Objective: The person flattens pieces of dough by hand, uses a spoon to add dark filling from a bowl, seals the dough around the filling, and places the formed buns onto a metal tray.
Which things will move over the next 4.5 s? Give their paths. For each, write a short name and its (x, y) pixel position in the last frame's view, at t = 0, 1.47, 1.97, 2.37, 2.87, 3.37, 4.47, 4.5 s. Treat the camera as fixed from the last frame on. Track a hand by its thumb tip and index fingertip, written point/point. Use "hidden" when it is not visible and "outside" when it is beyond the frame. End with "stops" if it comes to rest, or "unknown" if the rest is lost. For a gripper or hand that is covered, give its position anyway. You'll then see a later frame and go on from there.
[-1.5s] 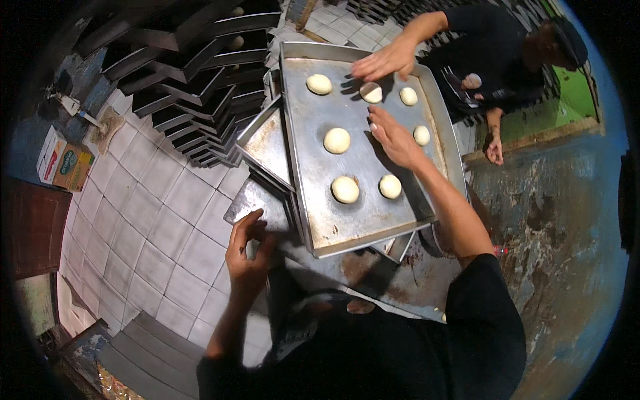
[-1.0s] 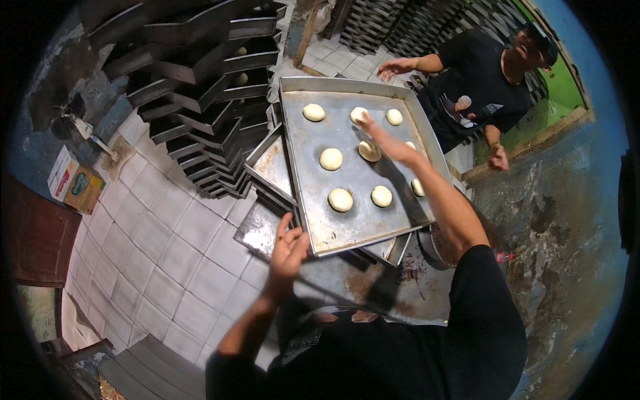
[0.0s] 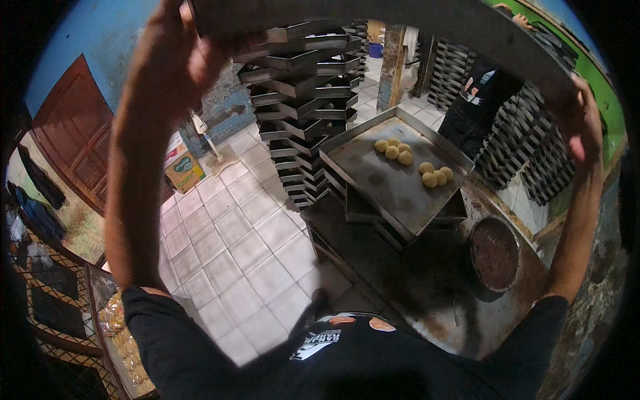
metal spoon: hidden hidden hidden hidden (447, 300) (447, 300) (457, 258) (458, 256)
pale dough piece: (430, 180) (430, 180) (430, 180) (413, 181) (413, 284) (403, 318) (435, 242) (437, 242)

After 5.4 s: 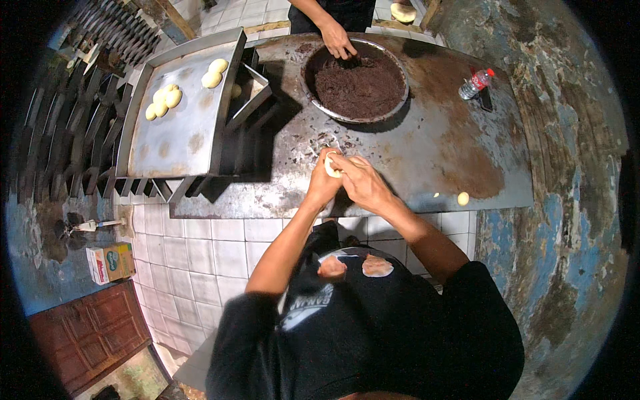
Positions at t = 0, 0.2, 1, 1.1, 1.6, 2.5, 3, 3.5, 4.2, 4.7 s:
metal spoon: hidden hidden hidden hidden hidden hidden (351, 164) (351, 164) (336, 127) (323, 95)
pale dough piece: (332, 165) (343, 177) (323, 215) (293, 223) (200, 188) (159, 149) stops
pale dough piece: (151, 112) (151, 112) (151, 112) (151, 112) (151, 112) (160, 107) (221, 185) (257, 152) (296, 120) (311, 102)
left hand: (353, 173)/(339, 153) (363, 181)/(355, 169) (341, 220)/(324, 181) (316, 221)/(306, 192) (168, 184)/(186, 160) (129, 189)/(127, 180) (195, 164)/(213, 175) (320, 223)/(325, 216) (310, 124)/(299, 105) (321, 101)/(307, 91)
right hand: (349, 166)/(344, 147) (365, 181)/(368, 156) (335, 214)/(329, 176) (310, 221)/(299, 189) (179, 184)/(184, 189) (154, 106)/(145, 98) (215, 186)/(215, 174) (314, 220)/(315, 215) (342, 107)/(343, 109) (332, 109)/(330, 105)

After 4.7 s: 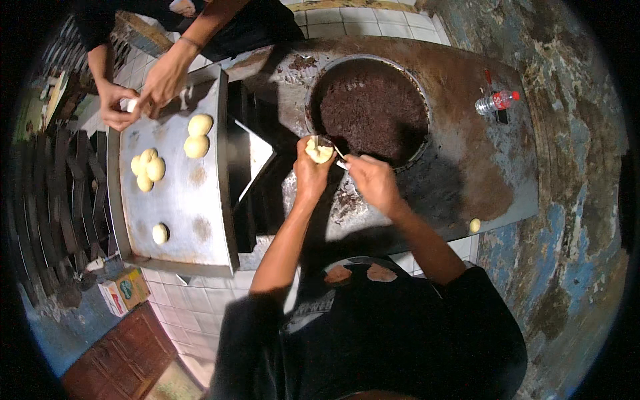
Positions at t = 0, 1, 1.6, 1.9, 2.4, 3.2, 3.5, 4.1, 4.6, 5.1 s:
metal spoon: (336, 150) (369, 229) (369, 229) (369, 229) (369, 229) (369, 229) (369, 229) (369, 229) (362, 201) (350, 181)
pale dough piece: (320, 150) (383, 276) (348, 329) (295, 343) (158, 287) (159, 236) stops
pale dough piece: (196, 146) (196, 146) (196, 146) (196, 146) (196, 146) (190, 136) (148, 258) (359, 312) (333, 254) (309, 179)
left hand: (333, 152)/(315, 139) (400, 276)/(404, 267) (356, 325)/(343, 297) (292, 329)/(292, 303) (147, 294)/(144, 270) (148, 289)/(139, 280) (166, 282)/(160, 263) (331, 280)/(333, 261) (348, 261)/(332, 230) (325, 185)/(310, 161)
right hand: (350, 169)/(346, 161) (400, 276)/(410, 260) (366, 324)/(365, 297) (299, 348)/(290, 341) (148, 275)/(156, 269) (204, 96)/(209, 86) (179, 220)/(176, 199) (361, 292)/(364, 279) (365, 205)/(365, 199) (353, 154)/(357, 152)

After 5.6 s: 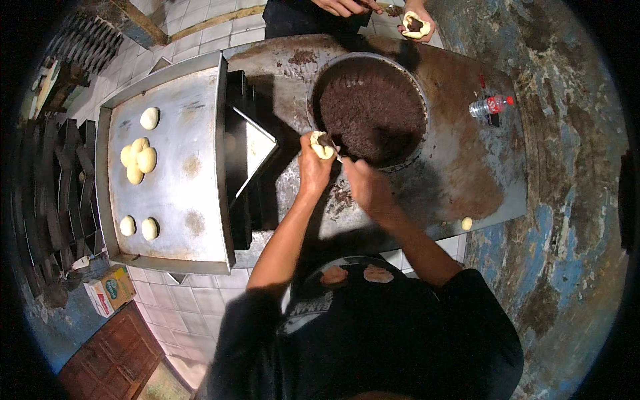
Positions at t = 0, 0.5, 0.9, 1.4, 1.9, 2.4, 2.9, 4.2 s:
metal spoon: (334, 149) (331, 146) (329, 142) (355, 194) (359, 212) stops
pale dough piece: (322, 145) (293, 160) (311, 139) (323, 196) (345, 256) (364, 281) (363, 311) hidden
left hand: (333, 148)/(316, 135) (304, 166)/(295, 149) (322, 144)/(308, 129) (336, 206)/(326, 183) (369, 257)/(354, 238) (384, 280)/(383, 260) (376, 305)/(370, 280) (155, 293)/(142, 277)
right hand: (349, 174)/(346, 165) (341, 133)/(340, 132) (346, 161)/(342, 151) (356, 189)/(358, 173) (384, 254)/(388, 230) (385, 276)/(403, 244) (385, 308)/(389, 276) (193, 216)/(191, 190)

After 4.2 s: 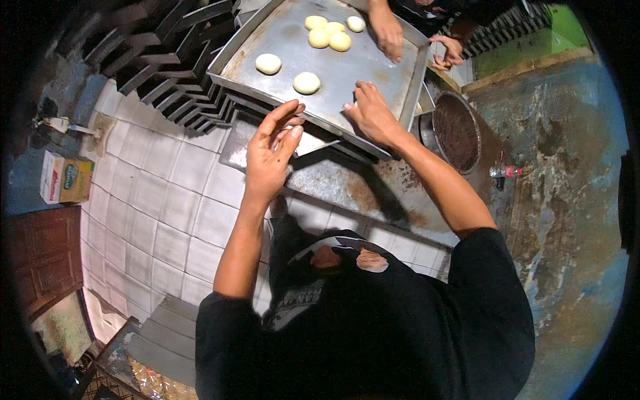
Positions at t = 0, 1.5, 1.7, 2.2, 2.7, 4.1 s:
metal spoon: (435, 188) (435, 188) (435, 188) (421, 167) (426, 139) (423, 187)
pale dough piece: (340, 42) (427, 221) (394, 230) (414, 173) (413, 138) (439, 221)
left hand: (302, 129)/(298, 102) (433, 207)/(427, 204) (398, 229)/(399, 224) (422, 186)/(422, 162) (423, 145)/(420, 131) (462, 228)/(460, 218)
right hand: (350, 108)/(359, 90) (448, 226)/(448, 216) (409, 229)/(410, 222) (424, 173)/(422, 174) (437, 149)/(434, 151) (455, 230)/(461, 219)

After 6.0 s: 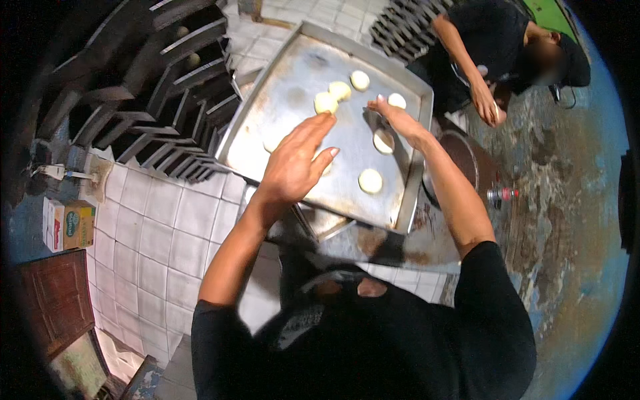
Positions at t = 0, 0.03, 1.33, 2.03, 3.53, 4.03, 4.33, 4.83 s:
pale dough piece: (340, 91) (340, 91) (411, 266) (432, 185) (460, 268) (459, 282) (446, 280) (364, 203)
left hand: (335, 151)/(330, 120) (337, 144)/(333, 114) (412, 266)/(412, 259) (436, 193)/(433, 180) (471, 268)/(469, 256) (466, 279)/(462, 261) (460, 276)/(452, 258) (378, 199)/(353, 166)
right hand: (372, 101)/(370, 106) (372, 89)/(369, 100) (420, 259)/(418, 255) (435, 181)/(433, 183) (465, 267)/(467, 258) (470, 278)/(473, 262) (465, 285)/(477, 268) (370, 183)/(356, 185)

